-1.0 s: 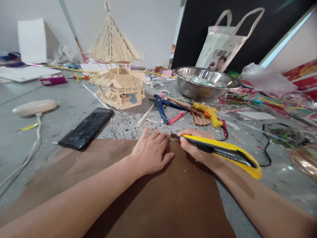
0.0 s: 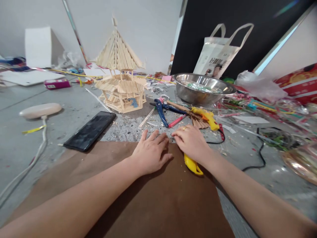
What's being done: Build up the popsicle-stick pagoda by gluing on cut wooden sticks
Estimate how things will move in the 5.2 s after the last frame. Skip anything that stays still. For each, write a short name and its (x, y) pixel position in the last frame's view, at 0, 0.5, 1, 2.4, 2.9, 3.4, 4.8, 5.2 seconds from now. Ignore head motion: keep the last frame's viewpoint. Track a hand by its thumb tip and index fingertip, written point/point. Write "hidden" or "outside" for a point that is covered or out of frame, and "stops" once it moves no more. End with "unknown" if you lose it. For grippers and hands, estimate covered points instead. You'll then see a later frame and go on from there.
short flat wooden piece: (171, 139) (164, 139) (160, 134) (162, 139) (160, 138) (158, 134) (158, 148) (157, 145)
left hand: (173, 155)/(169, 142) (161, 140)/(161, 136) (160, 135)/(161, 139) (161, 139)/(158, 146) (160, 136)/(158, 143) (159, 131)/(161, 136) (155, 149)/(153, 149) (154, 145)/(156, 142)
right hand: (176, 136)/(173, 136) (170, 138)/(169, 140) (166, 136)/(164, 131) (170, 135)/(169, 136) (167, 142)/(165, 144) (168, 135)/(168, 132) (165, 148)/(163, 150) (164, 143)/(166, 139)

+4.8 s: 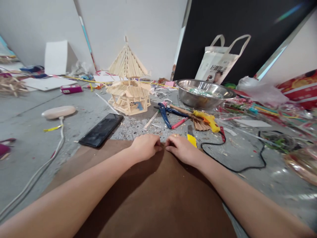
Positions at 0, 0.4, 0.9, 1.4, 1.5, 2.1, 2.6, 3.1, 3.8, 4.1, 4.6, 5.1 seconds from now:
blue-handled cutting pliers: (165, 111) (165, 111) (165, 111) (165, 111) (165, 111) (165, 111) (165, 111) (165, 111) (165, 109) (164, 108) (178, 107) (192, 112)
short flat wooden piece: (163, 144) (163, 141) (163, 140) (164, 135) (165, 135) (163, 135) (157, 129) (159, 125) (157, 123) (156, 124) (166, 123) hidden
short flat wooden piece: hidden (166, 143) (167, 142) (166, 140) (166, 140) (166, 135) (168, 141) (166, 145) stops
left hand: (160, 148)/(158, 148) (158, 144)/(161, 142) (163, 143)/(162, 144) (161, 135)/(161, 138) (162, 135)/(162, 137) (164, 134)/(162, 138) (161, 129)/(158, 132) (160, 127)/(158, 131) (157, 127)/(156, 129) (158, 128)/(156, 131) (170, 127)/(165, 130) (176, 144)/(176, 145)
right hand: (169, 147)/(167, 148) (168, 142)/(169, 139) (168, 141)/(169, 135) (170, 136)/(169, 136) (168, 138)/(169, 139) (166, 139)/(166, 145) (169, 138)/(172, 145) (180, 111)/(178, 111) unknown

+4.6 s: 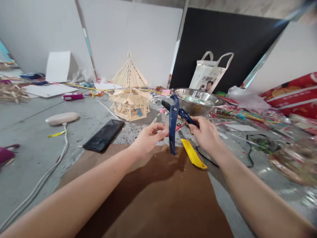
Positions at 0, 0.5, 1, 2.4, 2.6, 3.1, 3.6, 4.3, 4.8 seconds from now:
blue-handled cutting pliers: (176, 115) (187, 120) (213, 116) (180, 135) (180, 136) (179, 136) (177, 136) stops
left hand: (169, 131)/(165, 134) (175, 146)/(175, 147) (177, 147)/(177, 149) (168, 134)/(168, 138) (168, 134)/(167, 140) (168, 134)/(166, 139) (168, 132)/(165, 139) (166, 132)/(164, 138) (166, 135)/(165, 139)
right hand: (192, 124)/(190, 120) (184, 133)/(184, 125) (193, 134)/(197, 117) (186, 148)/(180, 135) (186, 148)/(180, 136) (182, 146)/(184, 146) (182, 147)/(183, 144) (180, 147)/(181, 145) (179, 149)/(180, 141)

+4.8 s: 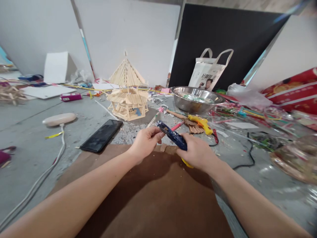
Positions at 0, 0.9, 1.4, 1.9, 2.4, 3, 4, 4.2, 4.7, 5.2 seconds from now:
left hand: (164, 134)/(163, 139) (165, 135)/(157, 139) (161, 139)/(155, 141) (166, 130)/(165, 137) (166, 130)/(166, 136) (165, 130)/(165, 137) (166, 130)/(164, 137) (165, 130)/(164, 137) (162, 129)/(164, 137) (164, 136)/(161, 140)
right hand: (178, 148)/(179, 140) (182, 148)/(177, 133) (181, 149)/(177, 138) (180, 149)/(180, 150) (180, 151)/(180, 152) (176, 149)/(181, 153) (177, 149)/(179, 146) (176, 147)/(178, 146) (180, 148)/(179, 140) (186, 147)/(179, 125)

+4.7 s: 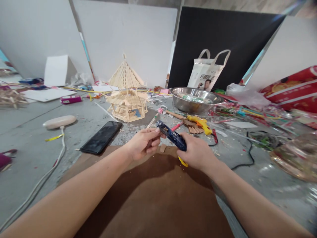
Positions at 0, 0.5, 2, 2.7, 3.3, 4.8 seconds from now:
blue-handled cutting pliers: (173, 136) (176, 136) (175, 136) (178, 131) stops
left hand: (161, 130)/(163, 138) (163, 137)/(160, 140) (168, 134)/(165, 141) (165, 132)/(164, 138) (162, 135)/(159, 140) (164, 149)/(162, 148)
right hand: (179, 148)/(178, 140) (185, 147)/(177, 126) (183, 149)/(179, 136) (181, 142)/(184, 137) (177, 141)/(187, 132) (177, 140)/(184, 128)

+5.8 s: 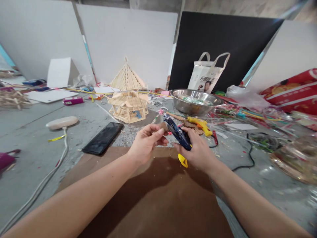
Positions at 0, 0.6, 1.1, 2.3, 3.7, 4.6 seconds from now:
short flat wooden piece: (162, 127) (163, 132) (163, 135) (165, 138) (170, 140) (164, 132)
left hand: (165, 131)/(160, 132) (166, 133)/(163, 133) (168, 139)/(164, 138) (165, 138)/(165, 144) (169, 144)/(169, 148) (164, 134)/(164, 134)
right hand: (176, 143)/(179, 130) (176, 146)/(177, 133) (175, 147)/(177, 135) (177, 143)/(179, 134) (181, 148)/(176, 137) (185, 150)/(178, 136)

